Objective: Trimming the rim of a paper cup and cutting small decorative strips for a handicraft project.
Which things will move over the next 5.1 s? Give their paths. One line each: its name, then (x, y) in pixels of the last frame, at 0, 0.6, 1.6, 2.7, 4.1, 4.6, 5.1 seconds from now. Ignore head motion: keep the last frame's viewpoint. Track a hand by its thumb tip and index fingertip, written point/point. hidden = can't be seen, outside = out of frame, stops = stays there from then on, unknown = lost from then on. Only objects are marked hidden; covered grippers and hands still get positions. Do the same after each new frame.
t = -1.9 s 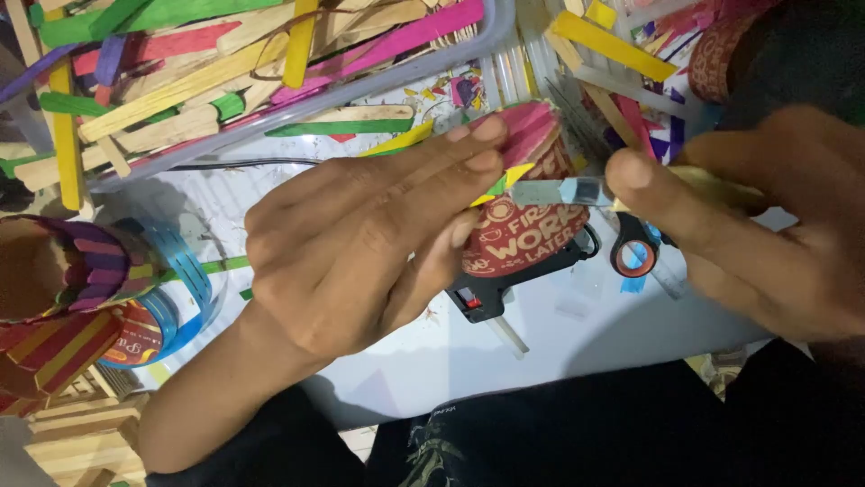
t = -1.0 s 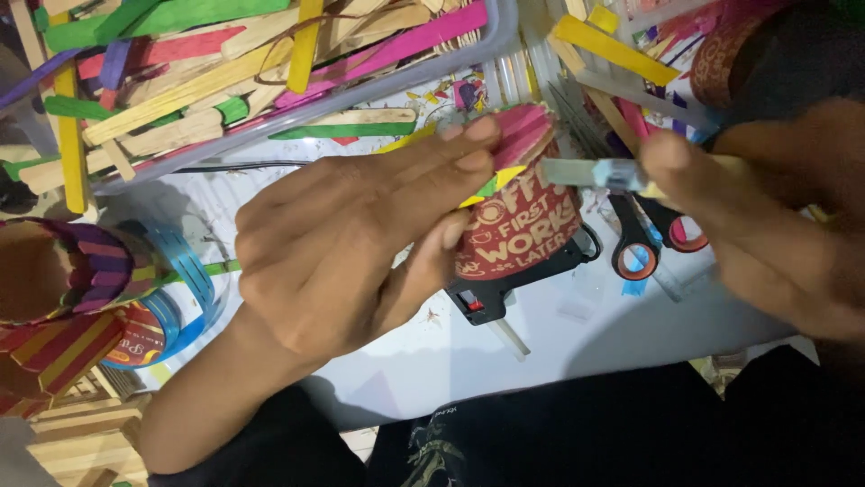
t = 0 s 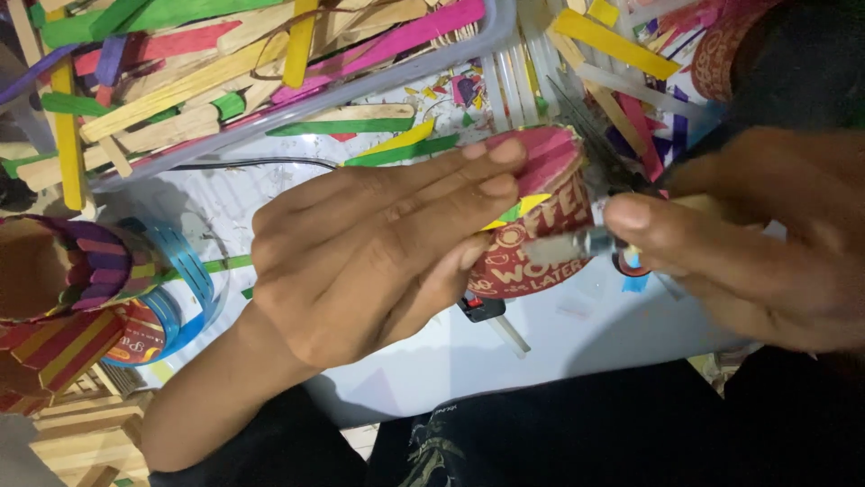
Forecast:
yellow utility knife: (642, 230) (637, 218) (634, 228) (641, 208) (658, 209) (634, 215) (638, 204)
right hand: (667, 256)/(606, 215) (660, 267)/(590, 226) (667, 264)/(591, 235) (658, 254)/(593, 216) (712, 234)/(637, 219) (666, 271)/(586, 226) (667, 256)/(590, 211)

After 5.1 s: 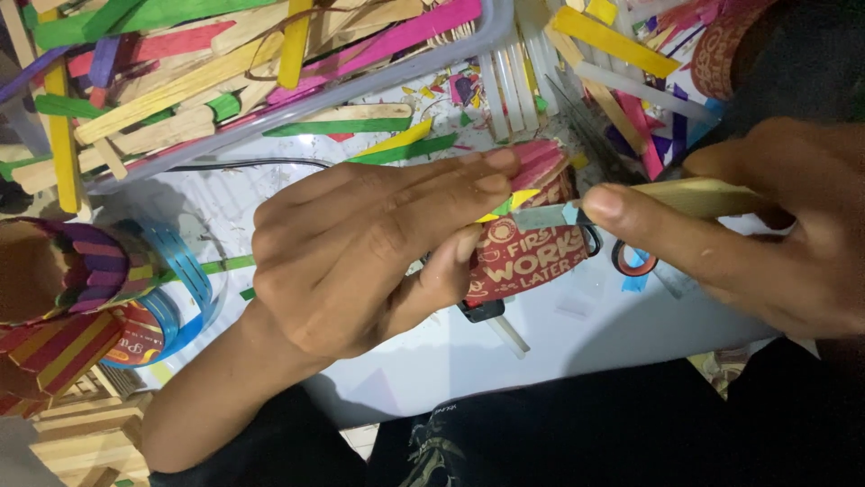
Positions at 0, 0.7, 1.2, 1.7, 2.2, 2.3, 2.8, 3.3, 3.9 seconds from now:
red printed paper cup with pink base: (524, 225) (521, 233) (522, 235) (508, 228) (522, 234) (522, 233) (516, 233) (517, 241) (515, 242)
yellow utility knife: (638, 204) (633, 222) (637, 204) (652, 213) (637, 212) (637, 211) (644, 204) (629, 220) (641, 210)
left hand: (472, 230)/(485, 190) (476, 247)/(494, 206) (480, 233)/(487, 202) (462, 219)/(478, 186) (471, 241)/(493, 203) (473, 238)/(491, 201) (471, 236)/(483, 204) (479, 241)/(497, 208) (470, 235)/(492, 203)
right hand: (667, 256)/(589, 211) (673, 263)/(593, 232) (663, 261)/(583, 213) (697, 250)/(612, 217) (667, 266)/(588, 218) (662, 267)/(586, 218) (683, 242)/(595, 209) (656, 274)/(577, 228) (683, 245)/(600, 213)

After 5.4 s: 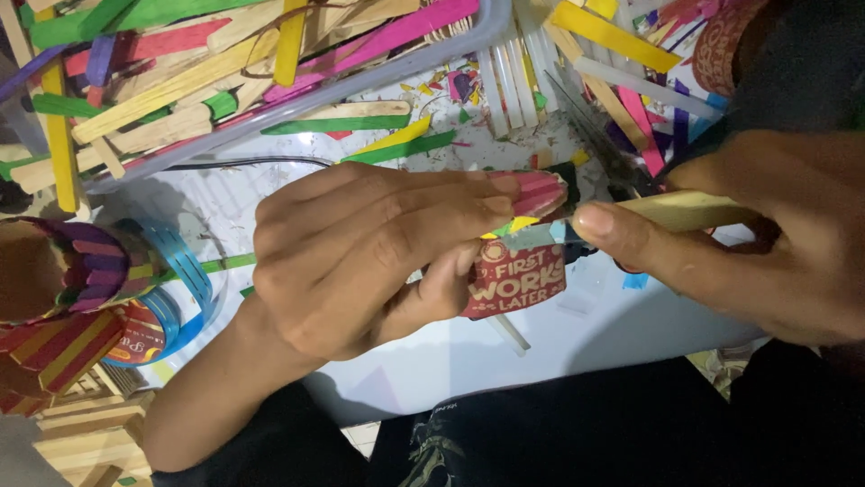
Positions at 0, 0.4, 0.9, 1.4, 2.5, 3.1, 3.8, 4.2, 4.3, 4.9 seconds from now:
red printed paper cup with pink base: (516, 245) (493, 244) (514, 247) (488, 252) (486, 271) (495, 279) (498, 270) (493, 268) stops
yellow utility knife: (629, 218) (654, 210) (627, 216) (642, 217) (645, 210) (639, 214) (630, 209) (624, 206) (623, 206) (613, 200)
left hand: (475, 242)/(499, 208) (458, 228)/(478, 200) (477, 230)/(492, 202) (444, 209)/(469, 182) (457, 225)/(484, 197) (454, 225)/(478, 202) (459, 223)/(487, 191) (455, 225)/(488, 193) (456, 222)/(489, 192) (454, 220)/(482, 184)
right hand: (657, 270)/(584, 221) (684, 251)/(619, 197) (652, 266)/(581, 225) (692, 235)/(600, 217) (701, 242)/(618, 188) (693, 257)/(624, 194) (678, 238)/(598, 187) (670, 236)/(593, 186) (673, 226)/(591, 181) (664, 224)/(583, 174)

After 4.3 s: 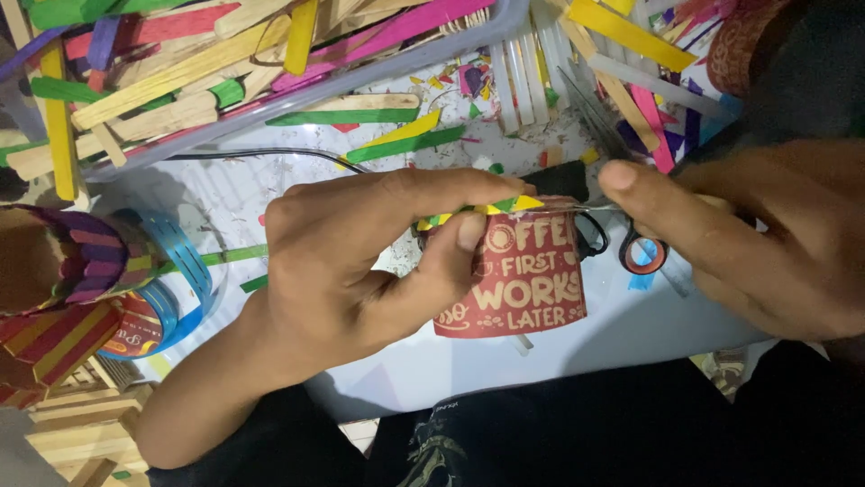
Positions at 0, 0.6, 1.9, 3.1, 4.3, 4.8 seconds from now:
red printed paper cup with pink base: (514, 268) (510, 262) (508, 270) (514, 235) (527, 189) (530, 191)
yellow utility knife: (638, 207) (629, 201) (643, 207) (654, 200) (633, 207) (624, 206)
left hand: (478, 220)/(511, 190) (476, 217)/(503, 182) (473, 219)/(496, 190) (477, 221)/(491, 186) (468, 201)/(486, 157) (476, 207)/(485, 163)
right hand: (687, 228)/(607, 181) (680, 226)/(601, 173) (674, 242)/(605, 185) (738, 218)/(634, 167) (665, 240)/(637, 202) (645, 252)/(571, 210)

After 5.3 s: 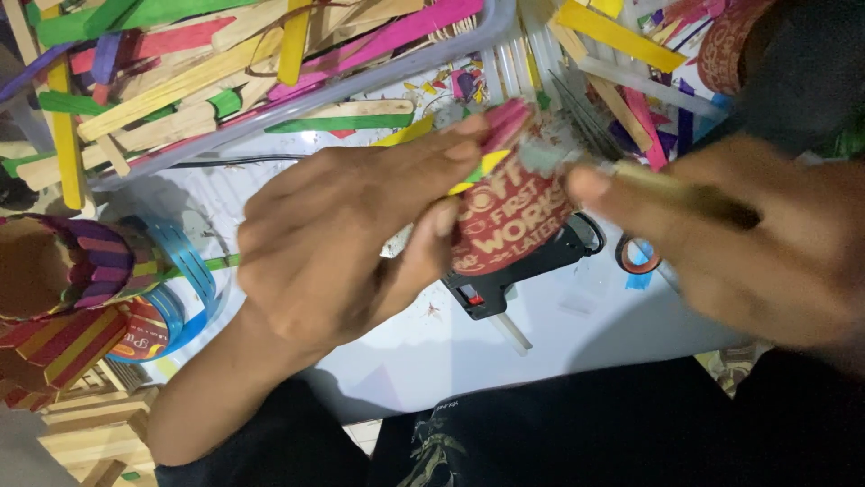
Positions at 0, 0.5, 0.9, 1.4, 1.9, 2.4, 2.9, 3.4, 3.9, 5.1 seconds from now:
red printed paper cup with pink base: (506, 195) (510, 199) (514, 200) (510, 203) (514, 204) (502, 211) (513, 211) (511, 215) (514, 210) (503, 227)
yellow utility knife: (632, 180) (609, 222) (613, 211) (620, 208) (608, 226) (639, 191) (609, 220) (624, 218) (625, 209) (615, 215)
left hand: (452, 204)/(465, 161) (463, 208)/(472, 175) (459, 203)/(473, 167) (461, 202)/(474, 164) (458, 207)/(472, 169) (449, 220)/(461, 183) (463, 214)/(477, 180) (459, 213)/(473, 173) (465, 209)/(473, 169) (464, 214)/(467, 176)
right hand: (672, 231)/(618, 197) (658, 244)/(552, 224) (649, 255)/(559, 219) (646, 266)/(573, 222) (666, 246)/(550, 222) (653, 252)/(611, 197) (674, 241)/(553, 221) (673, 253)/(566, 226) (659, 257)/(567, 218) (653, 274)/(580, 238)

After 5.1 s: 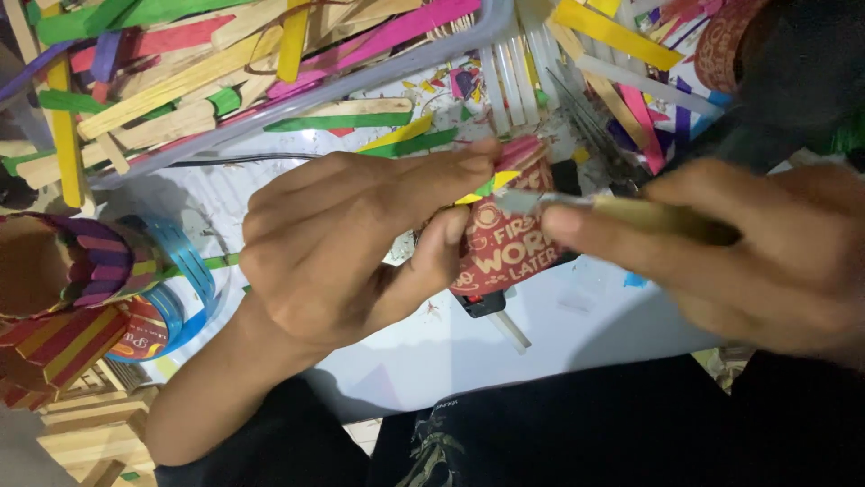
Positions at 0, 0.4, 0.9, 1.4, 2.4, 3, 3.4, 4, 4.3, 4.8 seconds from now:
red printed paper cup with pink base: (503, 222) (499, 217) (546, 249) (543, 257) (509, 253) (562, 125) (540, 151) (506, 190) (513, 186) (514, 192)
yellow utility knife: (614, 212) (635, 201) (650, 190) (655, 204) (641, 231) (737, 279) (692, 298) (668, 308) (687, 275) (700, 248)
left hand: (464, 209)/(467, 172) (452, 195)/(457, 156) (521, 232)/(536, 205) (520, 229)/(538, 199) (531, 223)/(551, 204) (478, 238)/(448, 150) (564, 272)/(494, 119) (523, 225)/(488, 116) (550, 254)/(493, 98) (546, 252)/(487, 108)
right hand: (652, 271)/(579, 235) (668, 267)/(624, 190) (571, 235)/(589, 175) (582, 239)/(595, 171) (565, 242)/(565, 202) (634, 245)/(670, 206) (601, 249)/(626, 219) (592, 266)/(591, 249) (584, 276)/(606, 226) (603, 255)/(608, 213)

